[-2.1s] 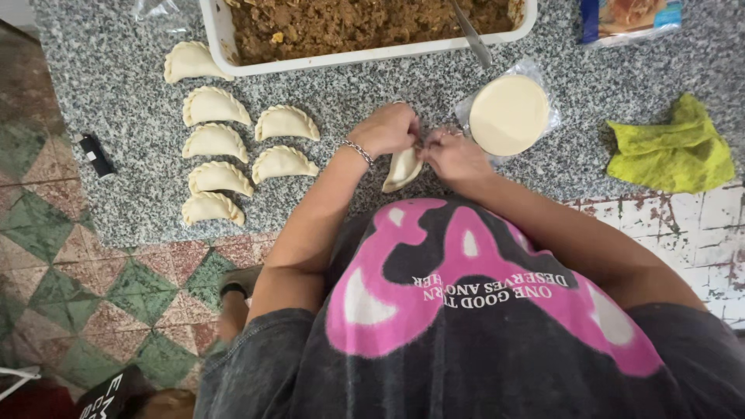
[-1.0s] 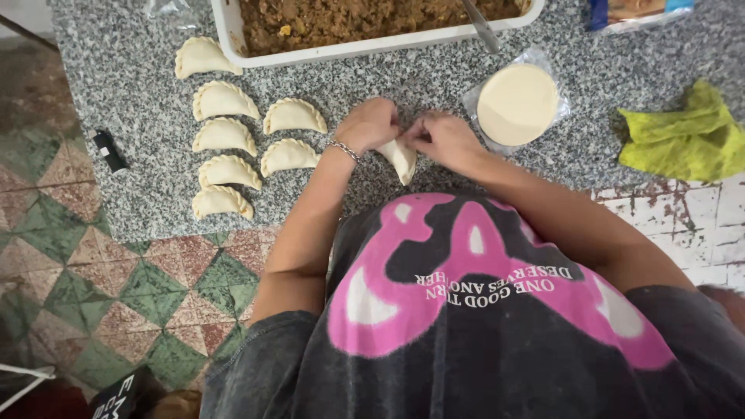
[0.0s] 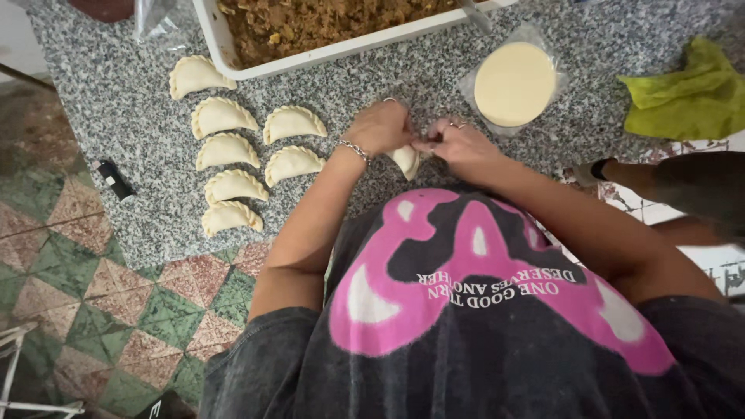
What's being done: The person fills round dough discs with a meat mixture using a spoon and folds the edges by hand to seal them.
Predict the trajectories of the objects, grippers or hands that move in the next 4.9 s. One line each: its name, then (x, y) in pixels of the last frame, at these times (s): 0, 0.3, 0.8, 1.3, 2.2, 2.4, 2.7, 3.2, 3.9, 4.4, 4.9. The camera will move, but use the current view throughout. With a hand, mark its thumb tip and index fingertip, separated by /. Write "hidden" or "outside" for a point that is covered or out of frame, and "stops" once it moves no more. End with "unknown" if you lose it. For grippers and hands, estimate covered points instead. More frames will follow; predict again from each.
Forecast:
crimped empanada: (405, 159) (404, 160) (403, 154) (402, 158) (403, 163) (401, 163) (400, 165) (399, 164) (394, 164) (334, 195) (301, 196)
left hand: (409, 141)/(403, 138) (407, 147)/(401, 139) (400, 138)/(393, 138) (410, 142)/(407, 138) (418, 148)/(414, 155) (415, 152)/(414, 153) (418, 144)/(418, 150) (418, 142)/(417, 147) (402, 171)/(385, 154) (347, 204)/(333, 189) (297, 196)/(278, 192)
right hand: (423, 150)/(420, 140) (409, 154)/(413, 144) (414, 145)/(418, 138) (417, 146)/(422, 138) (427, 164)/(427, 138) (419, 162)/(423, 154) (427, 179)/(426, 163) (418, 179)/(414, 161) (402, 177)/(395, 118) (350, 215)/(333, 181) (433, 137)/(429, 121)

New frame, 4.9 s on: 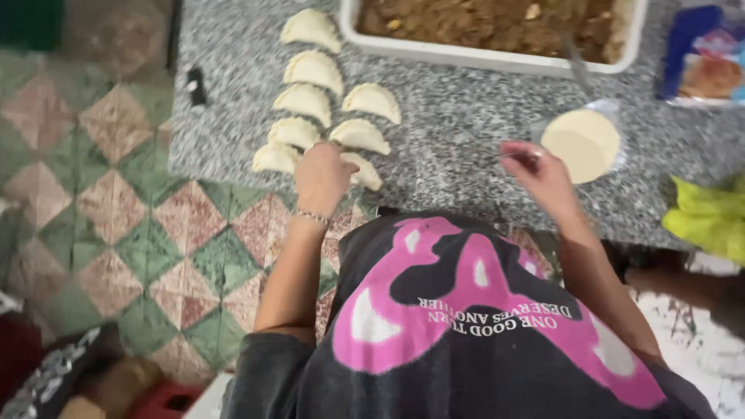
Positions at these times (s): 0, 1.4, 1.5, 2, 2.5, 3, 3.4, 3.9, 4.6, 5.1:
dough disc / empanada: hidden (594, 126) (598, 131) (520, 118) (651, 140) (645, 113) (648, 132) (717, 116) (635, 161) (506, 145)
stack of dough discs: (580, 145) (578, 134) (580, 140) (587, 144) (593, 147) (599, 150) stops
clear plastic separator sheet: hidden (602, 120) (607, 125) (531, 109) (654, 132) (654, 107) (645, 128) (618, 99) (590, 101) (590, 101)
left hand: (355, 169)/(339, 159) (618, 147)/(612, 147) (610, 140)/(605, 139) (486, 103)/(493, 113) (694, 152)/(674, 137) (675, 127)/(676, 135) (661, 135)/(659, 136) (568, 101)/(565, 107) (636, 124)/(636, 126) (507, 120)/(536, 122)
right hand: (502, 161)/(503, 146) (625, 138)/(623, 146) (626, 140)/(624, 148) (629, 147)/(639, 150) (670, 130)/(651, 128) (687, 135)/(662, 124) (679, 143)/(668, 136) outside (692, 139)/(717, 114) (547, 134)/(579, 81)

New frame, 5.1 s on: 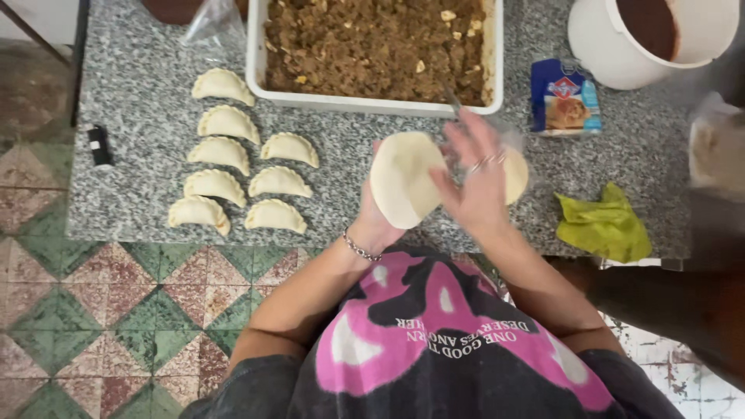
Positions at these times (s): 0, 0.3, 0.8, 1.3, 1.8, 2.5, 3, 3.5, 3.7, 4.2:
dough disc / empanada: (407, 178) (347, 171) (268, 130) (242, 124) (242, 126) (254, 109) (292, 43) (336, 34) (342, 37) (346, 38)
metal spoon: (453, 100) (453, 100) (453, 87) (479, 40) (413, 40) (404, 88) (391, 53) (360, 52) (353, 51) (367, 45)
left hand: (403, 156)/(430, 156) (324, 140)/(366, 137) (223, 97)/(271, 78) (208, 94)/(247, 79) (199, 98)/(238, 83) (215, 83)/(250, 69) (256, 23)/(283, 24) (290, 14)/(322, 13) (299, 20)/(329, 17) (305, 12)/(335, 13)
right hand: (430, 167)/(448, 121) (345, 216)/(348, 156) (452, 104)/(465, 103) (490, 41)/(493, 45) (432, 64)/(451, 77) (423, 96)/(422, 94) (419, 64)/(411, 62) (388, 104)/(375, 73) (379, 97)/(365, 69) (389, 86)/(383, 68)

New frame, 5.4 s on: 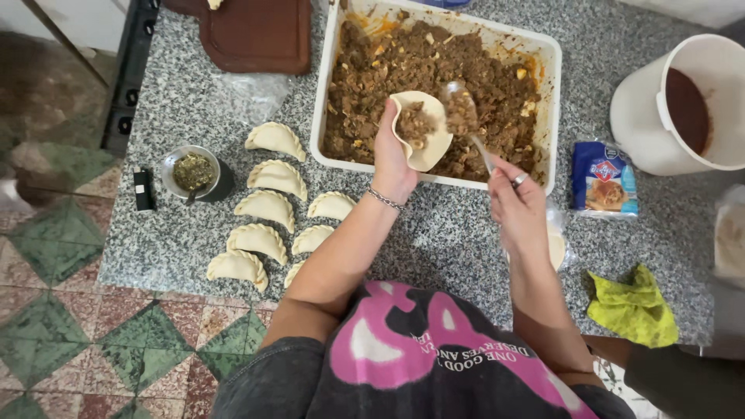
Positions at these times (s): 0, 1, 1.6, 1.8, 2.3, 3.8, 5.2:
dough disc / empanada: (420, 129) (436, 165) (447, 134) (448, 132) (444, 133) (446, 200) (589, 248)
metal spoon: (475, 137) (539, 181) (506, 164) (504, 162) (504, 137) hidden (550, 184)
left hand: (393, 102)/(410, 105) (398, 149)/(424, 136) (414, 115)/(437, 105) (414, 112)/(440, 102) (409, 114)/(437, 99) (399, 189)/(426, 166) (600, 298)/(606, 267)
right hand: (497, 175)/(488, 158) (543, 201)/(535, 182) (523, 191)/(510, 177) (521, 185)/(505, 171) (523, 167)/(511, 151) (533, 191)/(555, 160) (584, 211)/(566, 204)

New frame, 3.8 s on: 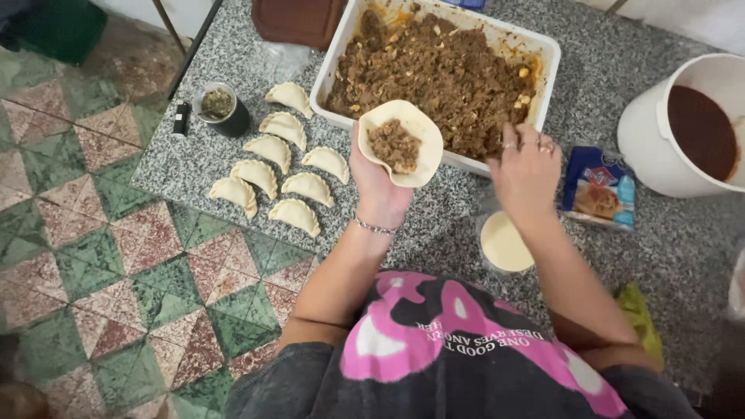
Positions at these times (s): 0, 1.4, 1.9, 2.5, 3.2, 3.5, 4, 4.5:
dough disc / empanada: (399, 143) (534, 218) (523, 211) (523, 214) (465, 228) (431, 221) (393, 208) (394, 202)
left hand: (357, 123)/(386, 109) (519, 248)/(530, 221) (503, 244)/(505, 244) (504, 238)/(497, 238) (451, 235)/(448, 223) (412, 215)/(412, 208) (379, 199)/(384, 199) (385, 189)/(389, 189)
right hand: (494, 160)/(509, 126) (547, 192)/(530, 183) (536, 187)/(521, 182) (548, 193)/(533, 188) (494, 223)/(509, 207) (460, 247)/(456, 201) (408, 207)/(411, 194) (408, 193)/(408, 193)

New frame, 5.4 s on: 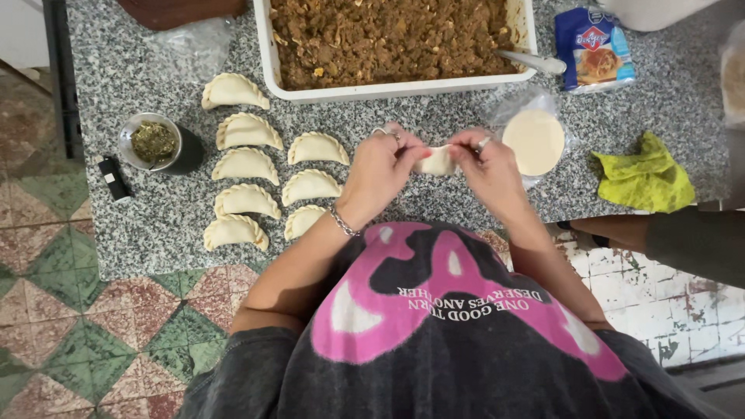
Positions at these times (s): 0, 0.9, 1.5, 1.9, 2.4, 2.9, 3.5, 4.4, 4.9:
dough disc / empanada: (435, 161) (423, 174) (425, 172) (423, 175) (424, 178) (423, 179) (422, 182) (421, 186) (413, 180)
left hand: (427, 150)/(426, 154) (439, 144)/(436, 126) (432, 152)/(425, 155) (429, 146)/(431, 148) (433, 149)/(427, 149) (434, 154)/(432, 155) (433, 158)/(434, 161) (433, 165)/(428, 167) (411, 169)/(409, 168)
right hand: (453, 147)/(450, 147) (433, 145)/(434, 137) (444, 143)/(435, 140) (447, 162)/(437, 155) (444, 172)/(440, 164) (439, 167)/(440, 164) (438, 175)/(440, 173) (441, 187)/(438, 168) (425, 169)/(424, 169)

